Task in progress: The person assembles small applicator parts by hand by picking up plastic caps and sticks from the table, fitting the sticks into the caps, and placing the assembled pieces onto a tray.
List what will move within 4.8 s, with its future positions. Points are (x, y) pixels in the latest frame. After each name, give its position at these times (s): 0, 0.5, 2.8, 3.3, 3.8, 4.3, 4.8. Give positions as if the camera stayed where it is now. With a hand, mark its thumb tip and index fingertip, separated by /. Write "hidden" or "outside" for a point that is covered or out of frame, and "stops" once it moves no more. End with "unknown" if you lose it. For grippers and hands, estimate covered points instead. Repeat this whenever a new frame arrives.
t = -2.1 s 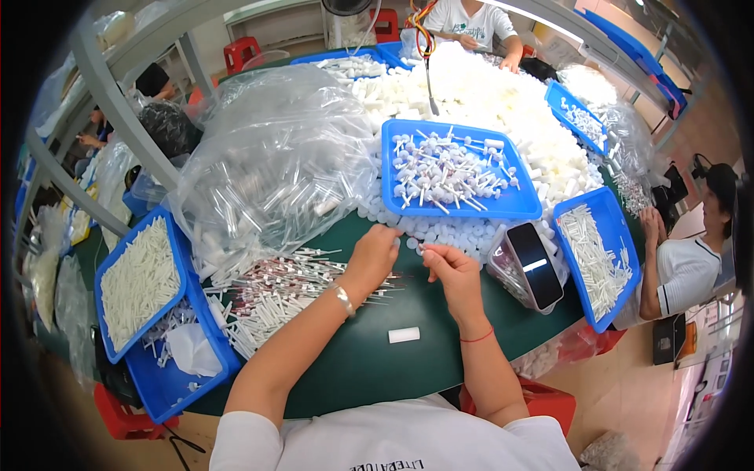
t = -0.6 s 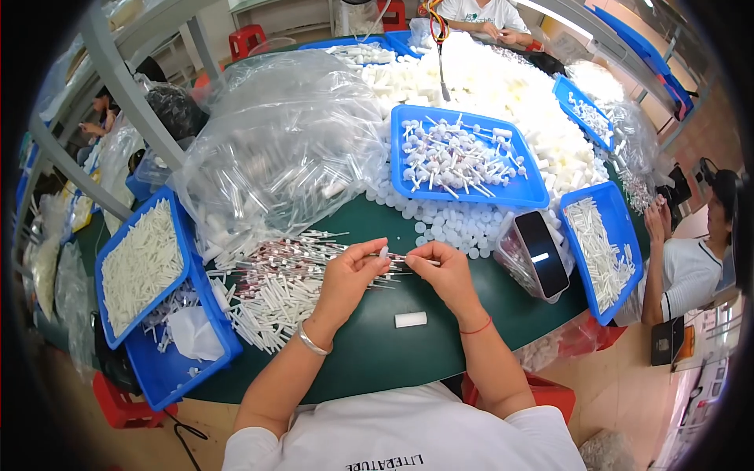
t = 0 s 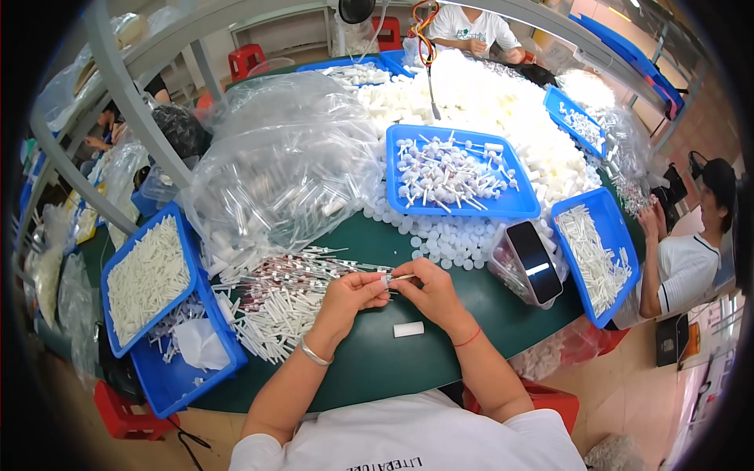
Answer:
round translucent plastic cap: (385, 280) (387, 281) (518, 128) hidden hidden hidden hidden
thin white applicator stick: (401, 278) (398, 281) (523, 138) hidden hidden hidden hidden
left hand: (381, 283)/(384, 278) (380, 284)/(384, 280) (321, 220)/(293, 175) (251, 223)/(228, 189) (358, 329)/(354, 323) (352, 325)/(354, 318) (382, 294)/(384, 286)
right hand: (395, 283)/(398, 276) (398, 282)/(401, 276) (529, 142)/(523, 137) (486, 198)/(484, 188) (335, 246)/(337, 245) (384, 262)/(386, 258) (387, 280)/(391, 275)

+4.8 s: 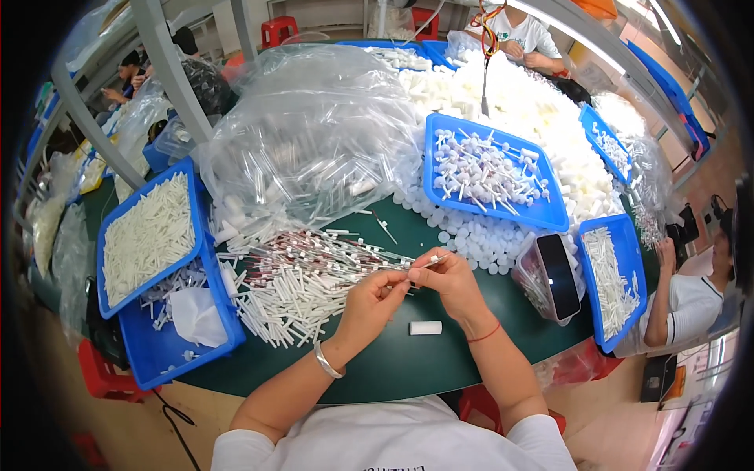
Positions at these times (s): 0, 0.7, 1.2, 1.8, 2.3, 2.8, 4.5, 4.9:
thin applicator stick with white collar: (424, 264) (417, 274) (402, 281) (444, 251) (458, 239) (421, 263) stops
round translucent plastic cap: hidden hidden hidden hidden (433, 219) (411, 263) (392, 263) (394, 262)
thin white plastic sleeve: (403, 276) (401, 283) (397, 284) (438, 257) hidden hidden (439, 268) (440, 265)
left hand: (403, 286)/(406, 279) (399, 289)/(402, 285) (397, 289)/(397, 286) (428, 243)/(423, 238) (434, 222)/(428, 212) (402, 262)/(406, 256) (382, 266)/(391, 252) (385, 266)/(392, 252)
right hand: (412, 273)/(417, 267) (415, 282)/(413, 264) (408, 283)/(407, 279) (455, 242)/(455, 243) (461, 235)/(454, 234) (421, 265)/(417, 274) (419, 271)/(422, 264) (423, 268)/(425, 260)

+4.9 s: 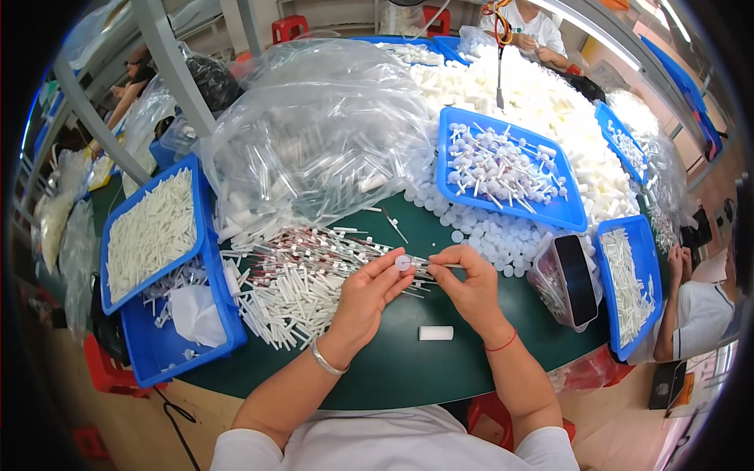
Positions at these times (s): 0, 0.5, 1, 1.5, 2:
thin applicator stick with white collar: (431, 264) (429, 265) (425, 275) (427, 280) (485, 166)
round translucent plastic cap: (403, 263) (406, 263) (415, 276) (420, 281) (497, 176)
left hand: (393, 267)/(402, 252) (398, 267)/(404, 255) (404, 274)/(414, 272) (415, 289)/(415, 268) (372, 295)/(367, 292)
right hand: (434, 269)/(437, 260) (437, 270)/(439, 263) (429, 278)/(432, 269) (427, 283)/(428, 282) (472, 169)/(476, 156)

